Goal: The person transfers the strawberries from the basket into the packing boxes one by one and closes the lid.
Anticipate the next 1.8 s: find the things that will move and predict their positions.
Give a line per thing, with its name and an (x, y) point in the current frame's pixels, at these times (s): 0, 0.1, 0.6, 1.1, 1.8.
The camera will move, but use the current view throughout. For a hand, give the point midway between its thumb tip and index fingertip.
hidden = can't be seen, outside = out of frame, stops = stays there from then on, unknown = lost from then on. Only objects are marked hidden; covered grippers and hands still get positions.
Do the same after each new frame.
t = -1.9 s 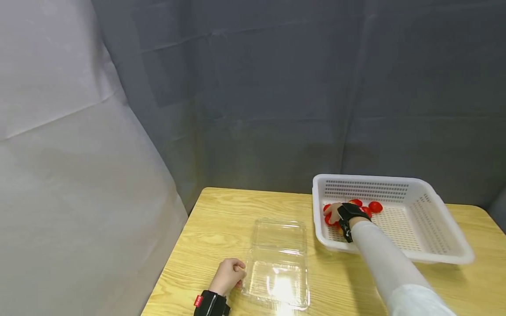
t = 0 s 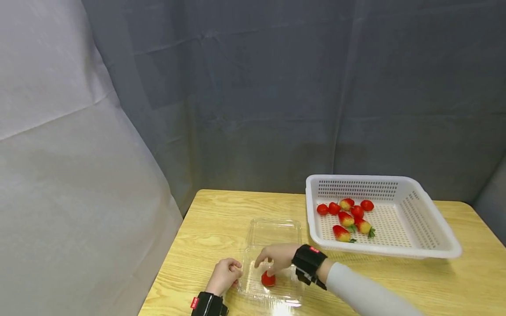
red and yellow strawberry: (342, 233) (342, 233) (342, 233) (338, 233) (309, 193)

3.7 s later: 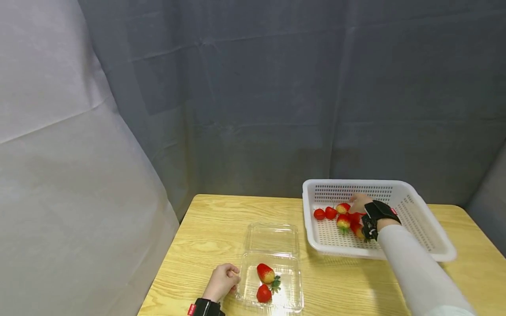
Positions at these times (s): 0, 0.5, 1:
red and yellow strawberry: (357, 230) (355, 227) (349, 203)
right hand: (353, 206) (359, 226) (348, 203)

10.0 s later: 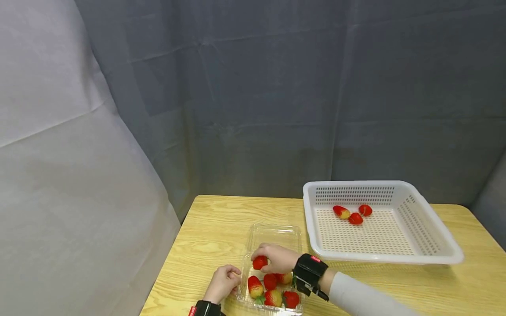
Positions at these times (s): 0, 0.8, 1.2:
right hand: (264, 261) (269, 233) (325, 184)

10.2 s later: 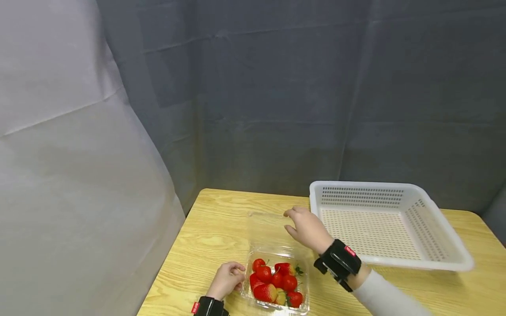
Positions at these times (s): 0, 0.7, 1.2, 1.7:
clear plastic clamshell box: (276, 266) (274, 280) stops
right hand: (291, 221) (291, 302) (304, 293) (311, 295)

